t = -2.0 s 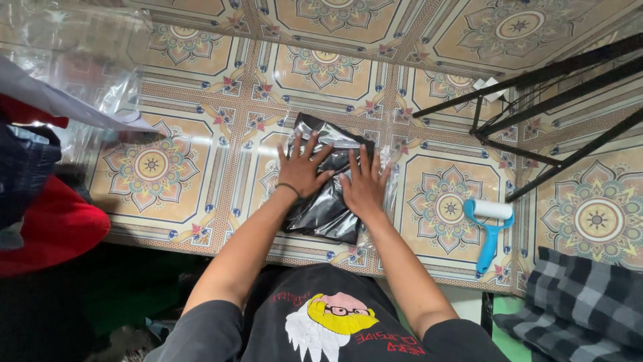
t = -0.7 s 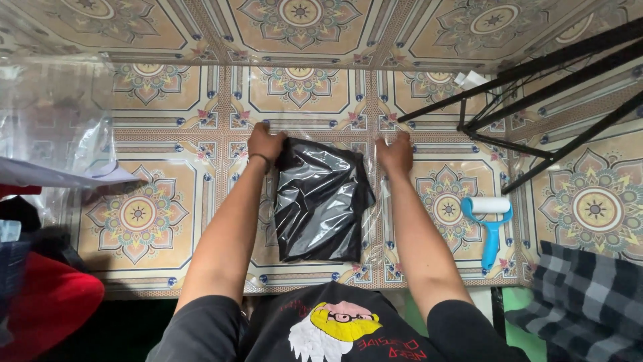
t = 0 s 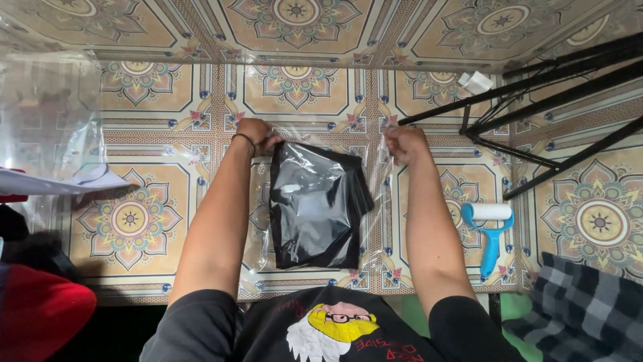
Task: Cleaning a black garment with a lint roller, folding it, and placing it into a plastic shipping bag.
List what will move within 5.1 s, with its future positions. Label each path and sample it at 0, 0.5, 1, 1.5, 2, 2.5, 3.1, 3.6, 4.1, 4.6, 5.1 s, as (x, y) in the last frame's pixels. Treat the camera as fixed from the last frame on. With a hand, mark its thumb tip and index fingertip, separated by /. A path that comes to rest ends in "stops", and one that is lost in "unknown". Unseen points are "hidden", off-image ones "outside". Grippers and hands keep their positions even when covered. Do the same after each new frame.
black garment in clear plastic bag: (318, 205) (320, 202) (318, 203) (317, 202) (318, 200) (316, 208) (312, 196) (302, 183) stops
left hand: (272, 132)/(275, 135) (268, 133)/(267, 120) (271, 143)/(258, 124) (325, 191)/(325, 162) (327, 190)/(322, 162) (319, 199)/(314, 166) (323, 219)/(309, 187) (316, 208)/(300, 176) (297, 165)/(282, 139) (295, 152)/(281, 129) (265, 116)/(259, 112)
right hand: (392, 134)/(392, 132) (384, 137)/(389, 125) (373, 152)/(390, 132) (324, 187)/(330, 160) (323, 186)/(330, 159) (333, 190)/(344, 160) (321, 201)/(337, 173) (313, 190)/(328, 161) (314, 160)/(333, 134) (306, 148)/(320, 125) (350, 121)/(356, 116)

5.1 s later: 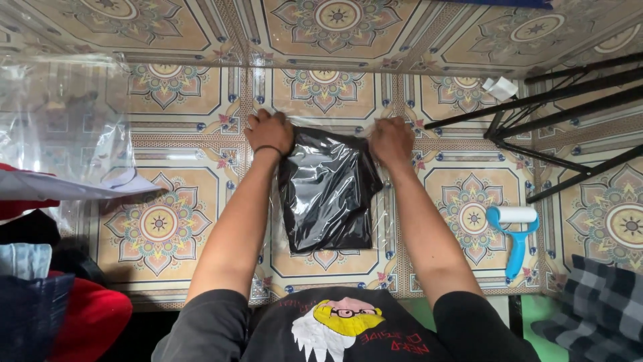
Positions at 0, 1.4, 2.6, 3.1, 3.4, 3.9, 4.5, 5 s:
black garment in clear plastic bag: (328, 189) (326, 186) (325, 185) (326, 190) (325, 191) (336, 137) (333, 156) (332, 150)
left hand: (289, 124)/(282, 119) (271, 129)/(276, 125) (284, 144)/(278, 125) (287, 140)/(278, 132) (289, 114)/(278, 129) (292, 138)/(280, 156) (293, 194)/(274, 186) (301, 187)/(279, 172)
right hand: (373, 130)/(378, 125) (390, 133)/(388, 131) (368, 141)/(369, 132) (349, 132)/(360, 139) (343, 128)/(364, 141) (382, 140)/(391, 150) (376, 184)/(392, 177) (392, 175)/(406, 161)

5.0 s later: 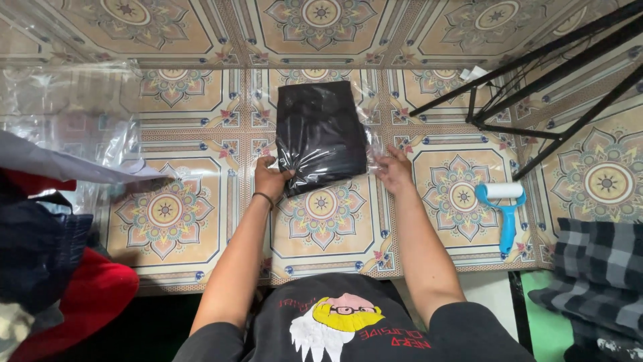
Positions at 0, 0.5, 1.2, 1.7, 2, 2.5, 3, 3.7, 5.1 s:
left hand: (293, 171)/(272, 159) (326, 175)/(310, 149) (322, 174)/(306, 151) (319, 138)/(303, 120) (317, 138)/(303, 121) (317, 137)/(303, 120) (318, 137)/(303, 120) (317, 137)/(303, 121) (309, 129)/(286, 114)
right hand: (379, 156)/(392, 144) (335, 159)/(350, 133) (335, 160)/(348, 140) (329, 128)/(346, 104) (326, 130)/(340, 108) (326, 130)/(340, 109) (326, 130)/(340, 109) (326, 129)/(339, 110) (341, 119)/(363, 100)

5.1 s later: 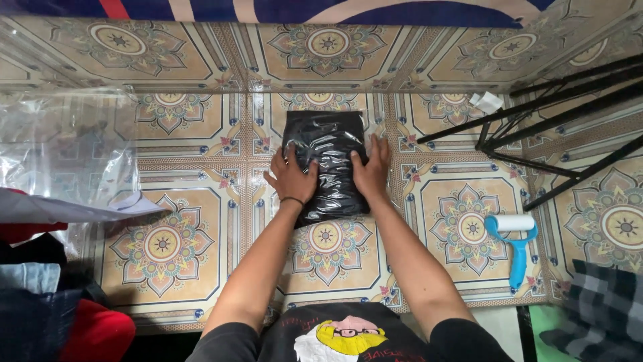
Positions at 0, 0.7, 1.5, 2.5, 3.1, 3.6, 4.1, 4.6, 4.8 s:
black garment in clear plastic bag: (327, 166) (327, 165) (327, 162) (331, 164) (332, 163) (334, 164) (331, 152) stops
left hand: (316, 160)/(293, 143) (320, 143)/(305, 121) (321, 140)/(301, 118) (331, 206)/(314, 182) (334, 205)/(315, 183) (310, 218)/(278, 210) (298, 187)/(296, 188) (298, 191)/(288, 185) (298, 191)/(287, 185)
right hand: (349, 150)/(371, 131) (336, 139)/(352, 111) (335, 137)/(349, 113) (352, 199)/(378, 171) (345, 196)/(361, 170) (366, 194)/(394, 183) (362, 166)/(361, 169) (351, 182)/(359, 170) (350, 188)/(357, 178)

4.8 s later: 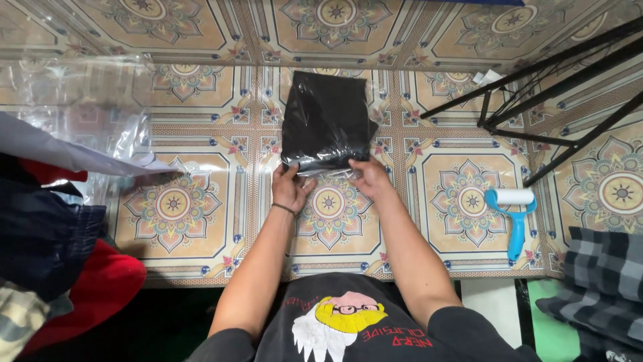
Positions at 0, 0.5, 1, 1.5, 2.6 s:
black garment in clear plastic bag: (327, 123) (322, 124) (327, 129) (353, 179) (294, 212)
left hand: (296, 162)/(286, 157) (305, 168)/(296, 165) (336, 184)/(329, 178) (288, 177)/(275, 175) (254, 255)/(248, 239)
right hand: (348, 160)/(355, 152) (364, 149)/(375, 145) (346, 140)/(375, 145) (389, 181)/(385, 166) (348, 165)/(328, 168)

